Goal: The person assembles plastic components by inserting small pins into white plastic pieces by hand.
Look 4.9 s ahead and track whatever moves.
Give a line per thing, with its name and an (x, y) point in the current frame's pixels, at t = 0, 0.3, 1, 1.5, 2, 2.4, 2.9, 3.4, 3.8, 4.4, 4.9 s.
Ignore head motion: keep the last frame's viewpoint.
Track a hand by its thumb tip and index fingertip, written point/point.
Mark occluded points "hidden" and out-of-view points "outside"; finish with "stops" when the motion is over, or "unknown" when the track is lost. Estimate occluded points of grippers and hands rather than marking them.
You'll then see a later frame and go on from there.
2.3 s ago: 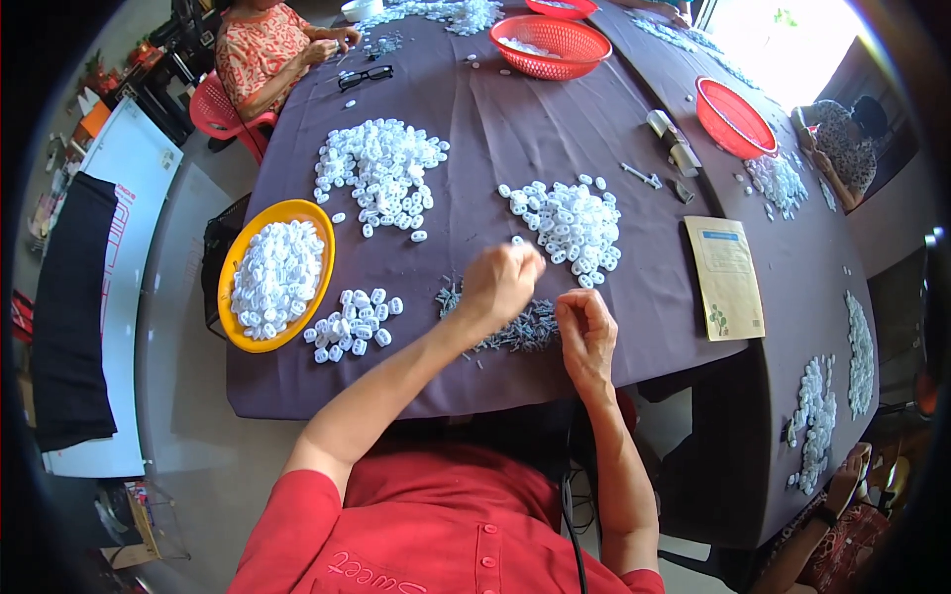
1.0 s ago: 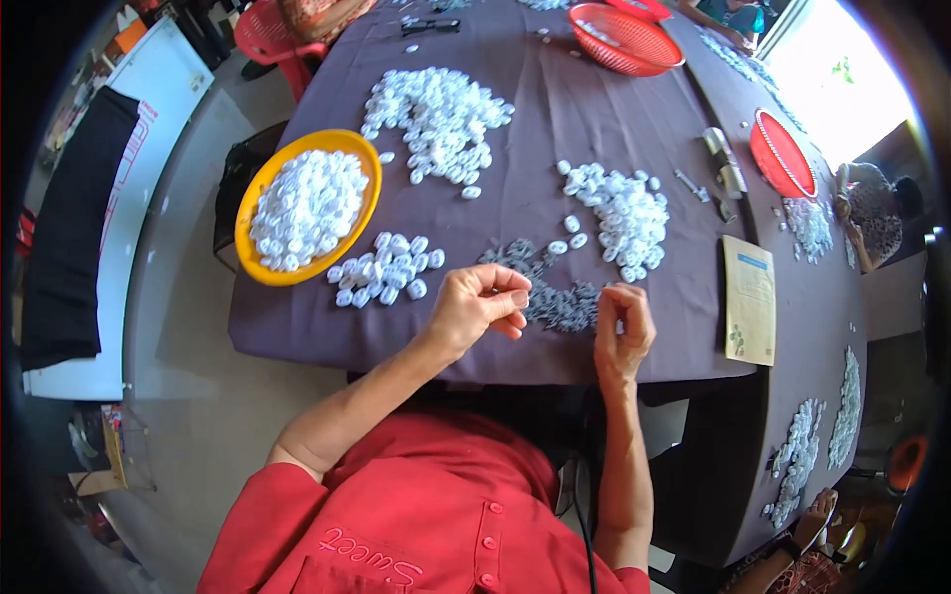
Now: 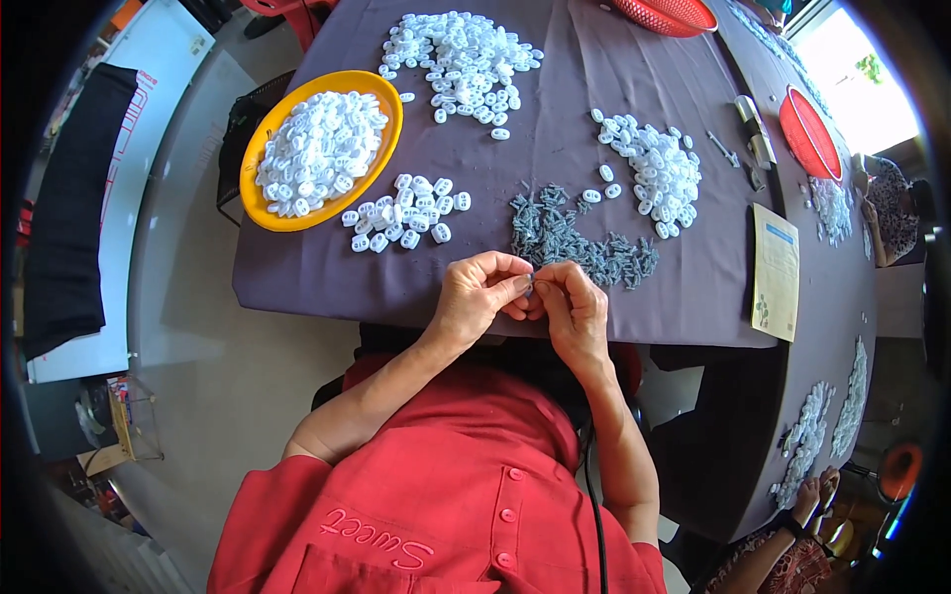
white oval plastic piece: (591, 195) (591, 195) (591, 195) (591, 195) (567, 225) (544, 254) (540, 264) (542, 268) (554, 263) (550, 266) (544, 268)
right hand: (542, 282)/(540, 282) (540, 283)/(537, 283) (541, 282)/(539, 283) (596, 215)/(589, 203) (604, 195)/(601, 189) (554, 253)/(548, 237) (547, 273)/(542, 253) (546, 276)/(546, 267) (557, 267)/(552, 251) (556, 266)/(553, 253) (549, 269)/(548, 257)

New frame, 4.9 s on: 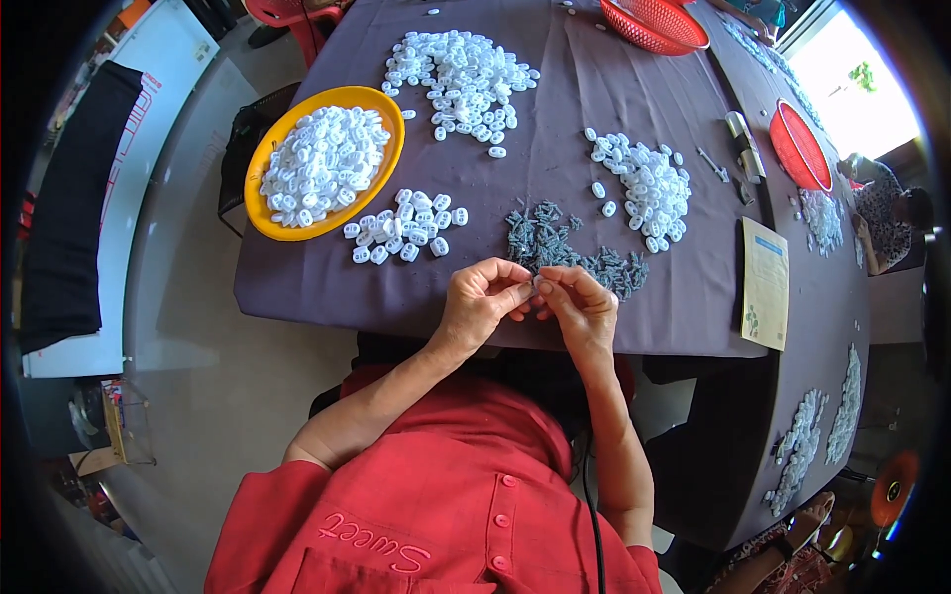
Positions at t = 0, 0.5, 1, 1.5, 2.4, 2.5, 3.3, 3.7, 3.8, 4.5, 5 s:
right hand: (543, 281)/(542, 270) (537, 289)/(541, 265) (538, 289)/(543, 260) (532, 293)/(539, 265) stops

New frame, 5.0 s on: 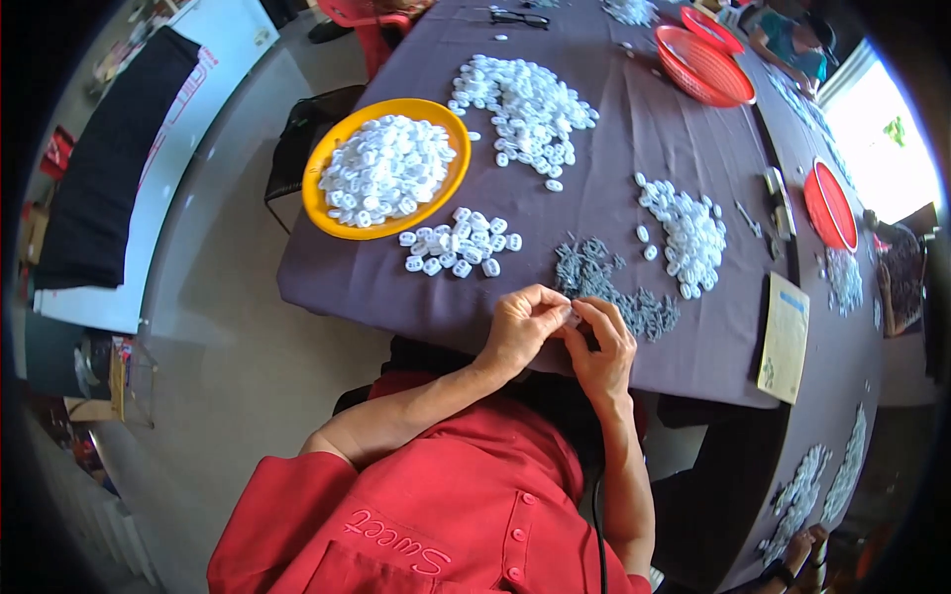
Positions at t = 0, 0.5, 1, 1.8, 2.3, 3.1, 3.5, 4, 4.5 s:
white oval plastic piece: (574, 318) (438, 266) hidden hidden hidden hidden hidden hidden hidden
large handful of assembled white plastic pieces: (459, 244) (459, 244) (467, 242) (492, 217) (406, 143) hidden hidden hidden hidden
small handful of assembled white plastic pieces: hidden hidden hidden hidden (463, 229) (463, 229) (463, 229) (472, 230) (485, 227)
left hand: (564, 305)/(569, 304) (434, 269)/(432, 263) (460, 254)/(447, 219) (488, 211)/(495, 201) (391, 125)/(405, 119) (365, 139)/(377, 127) (459, 268)/(457, 238) (463, 250)/(458, 223) (485, 234)/(487, 237)
right hand: (571, 327)/(579, 305) (508, 310)/(521, 238) (493, 286)/(476, 207) (497, 226)/(495, 211) (402, 152)/(404, 135) (479, 176)/(476, 171) (486, 254)/(473, 179) (477, 256)/(473, 214) (500, 232)/(492, 209)

